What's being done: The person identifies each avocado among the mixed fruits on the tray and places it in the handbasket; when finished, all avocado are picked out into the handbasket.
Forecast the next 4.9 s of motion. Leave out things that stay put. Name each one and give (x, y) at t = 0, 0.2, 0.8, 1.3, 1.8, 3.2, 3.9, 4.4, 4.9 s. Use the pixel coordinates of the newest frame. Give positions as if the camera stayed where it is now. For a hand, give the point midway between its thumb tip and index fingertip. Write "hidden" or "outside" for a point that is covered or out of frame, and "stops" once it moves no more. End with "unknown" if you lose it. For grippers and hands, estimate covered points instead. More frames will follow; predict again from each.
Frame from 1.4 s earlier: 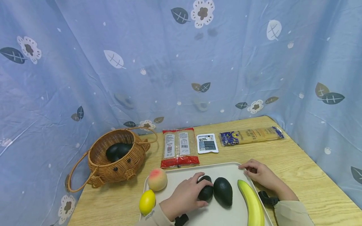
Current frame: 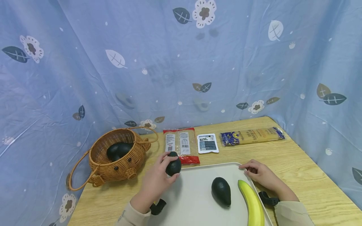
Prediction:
dark green avocado: (173, 164) (162, 157) (141, 151) (123, 145) (116, 146) hidden hidden hidden hidden
left hand: (179, 167) (169, 160) (147, 150) (126, 143) (119, 145) (191, 174) (218, 186) (226, 196) (229, 199)

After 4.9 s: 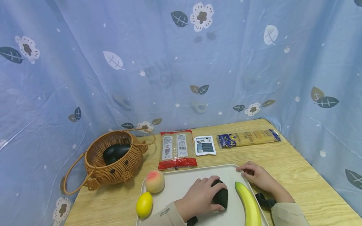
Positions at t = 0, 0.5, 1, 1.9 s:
dark green avocado: (219, 194) (221, 195) (200, 177) (141, 154)
left hand: (227, 201) (229, 203) (209, 182) (147, 156)

